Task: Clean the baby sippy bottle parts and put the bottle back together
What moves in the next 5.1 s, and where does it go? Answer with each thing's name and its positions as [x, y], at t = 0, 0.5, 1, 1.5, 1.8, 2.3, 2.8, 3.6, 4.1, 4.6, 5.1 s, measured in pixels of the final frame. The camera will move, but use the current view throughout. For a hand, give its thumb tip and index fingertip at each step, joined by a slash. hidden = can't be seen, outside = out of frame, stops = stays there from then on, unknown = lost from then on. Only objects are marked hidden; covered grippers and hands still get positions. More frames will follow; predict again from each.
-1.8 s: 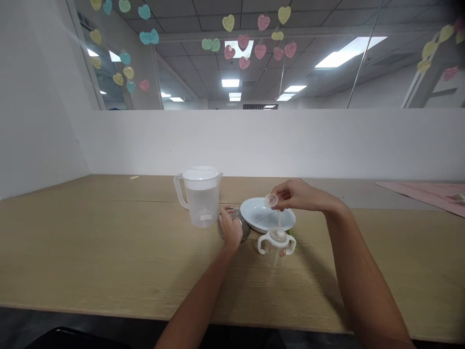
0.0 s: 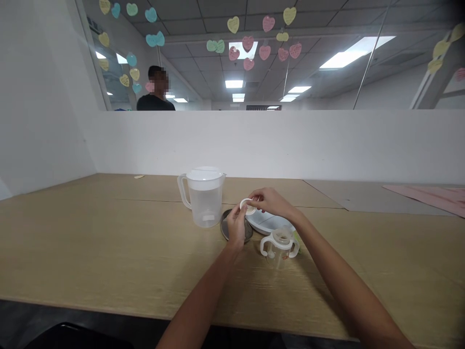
white screw collar ring: [248, 207] [248, 209] [248, 212] [247, 209] [247, 212] [247, 209] [246, 209] [246, 205] [245, 210] [242, 208] [238, 209]

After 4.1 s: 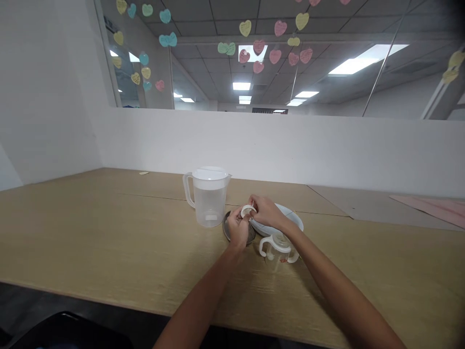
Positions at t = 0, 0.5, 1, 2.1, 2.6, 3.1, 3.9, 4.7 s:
clear silicone nipple: hidden hidden hidden hidden hidden [279, 201] [279, 226] [280, 228]
white screw collar ring: [248, 211] [246, 210] [242, 210] hidden hidden [274, 205] [278, 234] [279, 235]
left hand: [250, 213]/[249, 207] [244, 209]/[246, 206] [243, 210]/[244, 208] outside outside [122, 260]/[108, 249] [286, 251]/[271, 217] [286, 252]/[272, 219]

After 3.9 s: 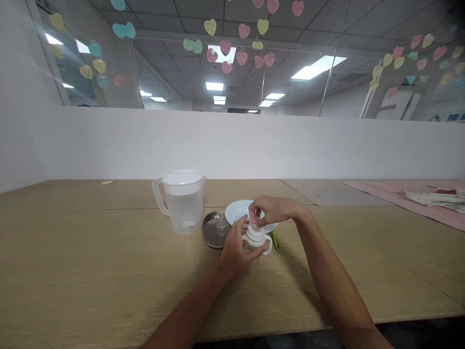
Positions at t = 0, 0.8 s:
right hand: [261, 225]/[257, 227] [248, 218]/[250, 221]

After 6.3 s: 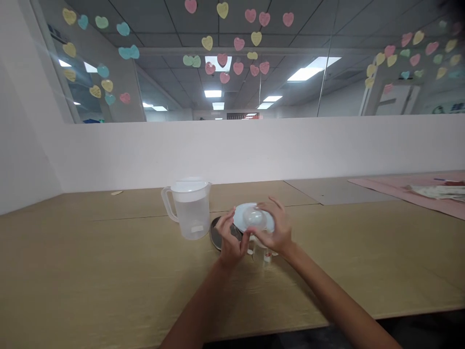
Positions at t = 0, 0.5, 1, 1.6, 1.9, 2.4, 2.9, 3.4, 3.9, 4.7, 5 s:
clear dome cap: [254, 218] [268, 229] [266, 226] [265, 228] [264, 229] [260, 228] [260, 227] [261, 228] [263, 228] [280, 216] [272, 224]
left hand: [248, 233]/[234, 220] [266, 246]/[256, 220] [263, 244]/[258, 225] [266, 247]/[258, 226] [265, 247]/[258, 227] [262, 248]/[253, 226] [259, 246]/[253, 226] [262, 255]/[253, 226] [265, 259]/[254, 226] [264, 257]/[253, 225] [264, 255]/[252, 224]
right hand: [252, 226]/[259, 208] [267, 230]/[268, 217] [263, 229]/[265, 217] [262, 232]/[265, 218] [262, 235]/[265, 218] [265, 236]/[264, 219] [262, 238]/[260, 231] [261, 236]/[263, 220] [262, 232]/[264, 220] [276, 224]/[284, 212] [271, 226]/[267, 222]

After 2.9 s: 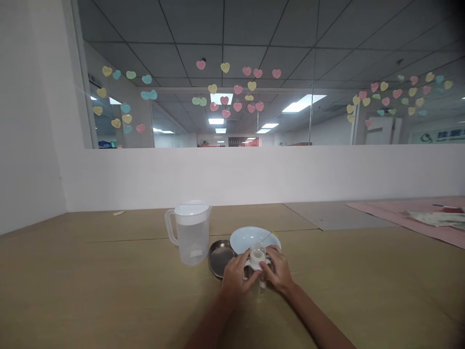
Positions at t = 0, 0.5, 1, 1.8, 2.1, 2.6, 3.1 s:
clear dome cap: [259, 252] [259, 253] [262, 253] [277, 241] [271, 249] [273, 249] hidden
left hand: [257, 272]/[251, 251] [261, 283]/[252, 251] [264, 288]/[253, 251] [263, 285]/[252, 250] [262, 283]/[251, 249] stops
right hand: [261, 263]/[258, 256] [259, 262]/[262, 244] [261, 258]/[262, 245] [273, 249]/[281, 237] [269, 251]/[265, 247] [270, 247]/[264, 256] [256, 260]/[258, 255]

